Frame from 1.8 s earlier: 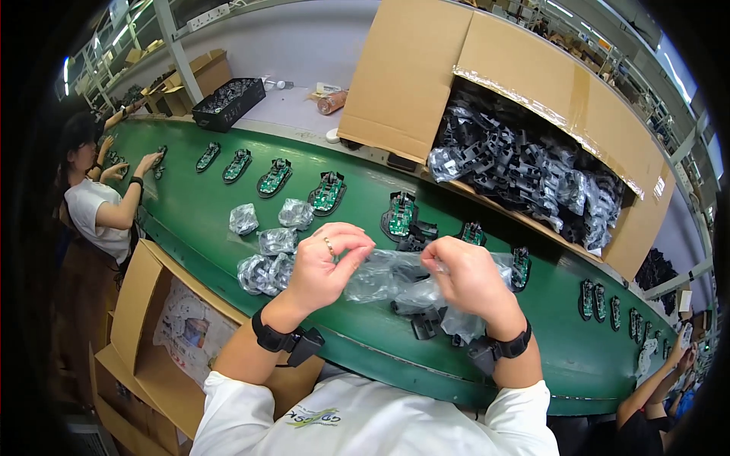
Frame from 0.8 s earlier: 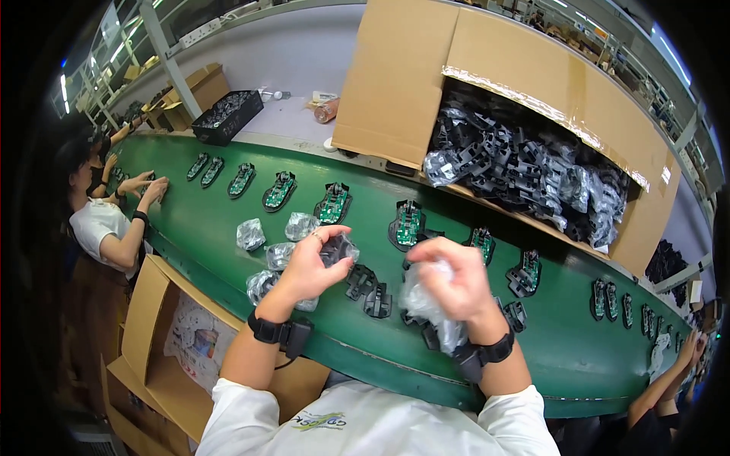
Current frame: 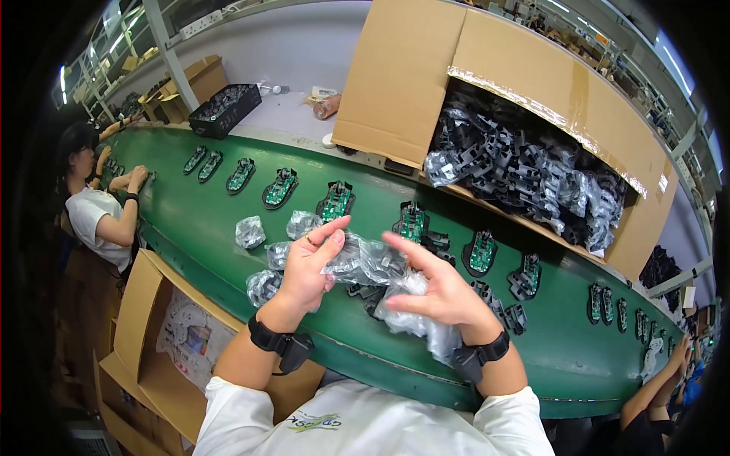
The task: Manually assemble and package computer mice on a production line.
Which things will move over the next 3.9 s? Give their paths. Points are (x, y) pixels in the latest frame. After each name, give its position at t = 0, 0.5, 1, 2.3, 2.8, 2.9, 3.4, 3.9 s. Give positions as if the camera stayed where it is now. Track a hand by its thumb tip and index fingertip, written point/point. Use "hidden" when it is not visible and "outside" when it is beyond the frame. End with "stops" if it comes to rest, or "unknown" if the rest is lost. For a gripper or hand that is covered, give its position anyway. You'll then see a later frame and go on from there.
bunch of empty clear plastic bags: (424, 317) (437, 314) (436, 324) (457, 279) (455, 302) (453, 307) (446, 322) (442, 323)
black mouse part in clear bag: (363, 260) (369, 246) (367, 262) hidden hidden hidden hidden hidden
black mouse part in clear bag: (303, 225) (303, 225) (303, 225) (303, 225) (323, 228) (331, 233) (384, 291) (373, 292)
black mouse part in clear bag: (278, 255) (278, 255) (278, 255) (311, 261) (240, 214) stops
black mouse part in clear bag: hidden hidden hidden (325, 294) (258, 237) stops
left hand: (339, 231)/(349, 221) (354, 251)/(363, 252) (338, 237)/(358, 243) (326, 314)/(336, 275) (314, 245)/(313, 231) (317, 232)/(314, 238) (353, 278)/(356, 272) (350, 277)/(349, 271)
right hand: (390, 297)/(391, 233) (411, 265)/(405, 252) (387, 284)/(402, 273) (477, 241)/(498, 259) (467, 259)/(472, 263) (446, 267)/(450, 259) (406, 277)/(401, 268) (411, 273)/(410, 266)

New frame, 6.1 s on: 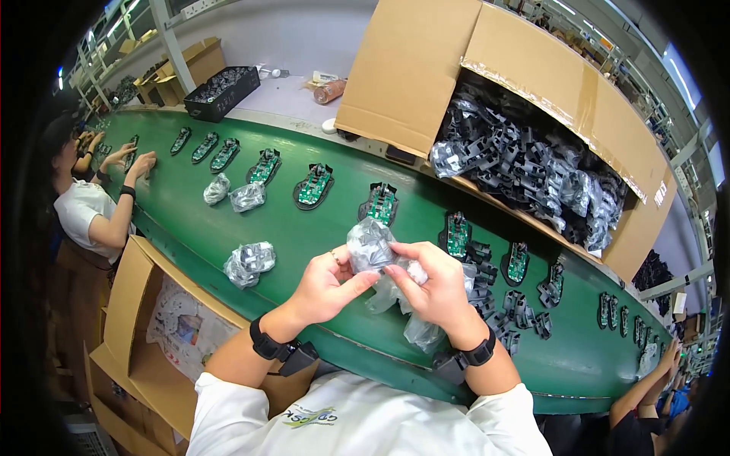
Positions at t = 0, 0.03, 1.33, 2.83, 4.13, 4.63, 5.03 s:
bunch of empty clear plastic bags: (420, 310) (419, 310) (443, 312) (415, 309) (403, 308) (439, 310) (417, 295)
black mouse part in clear bag: (248, 197) (248, 197) (248, 197) (248, 197) (248, 197) (248, 197) (279, 204)
black mouse part in clear bag: (371, 244) (371, 245) (374, 271) hidden hidden hidden hidden
black mouse part in clear bag: (259, 256) (259, 256) (259, 256) (331, 252) (352, 259) (357, 273) (365, 296)
left hand: (372, 276)/(378, 255) (371, 275)/(377, 254) (347, 255)/(346, 243) (315, 246)/(325, 237) (345, 246)/(349, 247) (340, 253)/(345, 241) (292, 210)/(276, 180)
right hand: (390, 269)/(394, 246) (391, 268)/(396, 247) (411, 256)/(406, 242) (369, 288)/(381, 250) (381, 271)/(382, 251) (417, 254)/(422, 250) (407, 266)/(428, 271)

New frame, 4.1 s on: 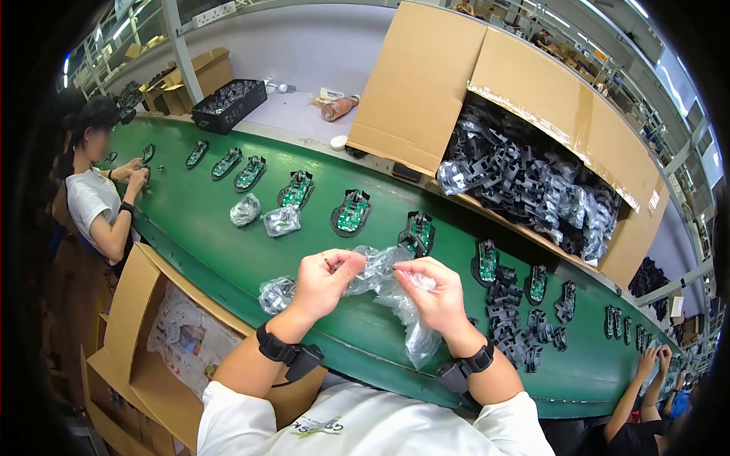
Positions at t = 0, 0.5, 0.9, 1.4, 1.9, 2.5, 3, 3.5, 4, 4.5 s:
bunch of empty clear plastic bags: (415, 317) (449, 317) (430, 303) (439, 339) (421, 317) (442, 314) (439, 319) (441, 318) (448, 311) (436, 289)
black mouse part in clear bag: (282, 220) (282, 220) (294, 218) (404, 273) (383, 270) (399, 263) (394, 277) (380, 266) (395, 267) (384, 287)
black mouse part in clear bag: (376, 269) (387, 279) (392, 296) hidden hidden hidden hidden hidden hidden hidden
left hand: (360, 259)/(363, 260) (357, 266)/(362, 254) (305, 224)/(289, 195) (390, 281)/(392, 257) (375, 253)/(389, 247) (361, 250)/(375, 239) (371, 255)/(379, 252) (354, 244)/(359, 239) (358, 247)/(363, 239) (351, 270)/(356, 243)
right hand: (395, 283)/(396, 264) (429, 266)/(433, 262) (420, 277)/(439, 281) (392, 303)/(402, 250) (400, 291)/(406, 270) (421, 276)/(424, 257) (421, 279)/(418, 263) (411, 276)/(418, 266) (426, 273)/(436, 268) (457, 276)/(470, 284)

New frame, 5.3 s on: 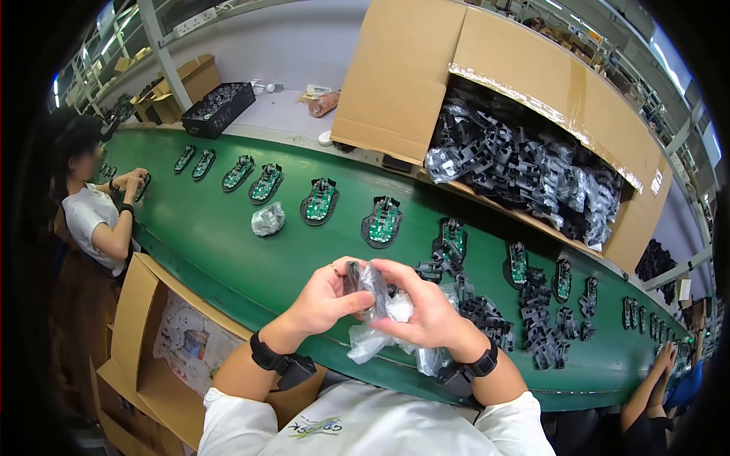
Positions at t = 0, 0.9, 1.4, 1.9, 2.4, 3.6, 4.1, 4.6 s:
bunch of empty clear plastic bags: (399, 336) (427, 320) (434, 328) (408, 283) (401, 319) (427, 305) (445, 307) (429, 283)
black mouse part in clear bag: (268, 219) (268, 219) (268, 219) (268, 219) (297, 220) (379, 256) (358, 282) (378, 237)
black mouse part in clear bag: (367, 290) (361, 283) (352, 289) (328, 255) hidden hidden hidden hidden
left hand: (369, 299)/(368, 264) (352, 271)/(361, 272) (337, 262)/(333, 260) (298, 237)/(302, 221) (308, 237)/(307, 203) (348, 267)/(351, 254) (332, 254)/(330, 245) (339, 271)/(339, 253)
right hand: (376, 319)/(379, 262) (407, 286)/(404, 279) (406, 279)/(404, 273) (419, 257)/(423, 256) (393, 297)/(396, 285) (410, 260)/(415, 239) (419, 268)/(416, 255) (425, 244)/(422, 243)

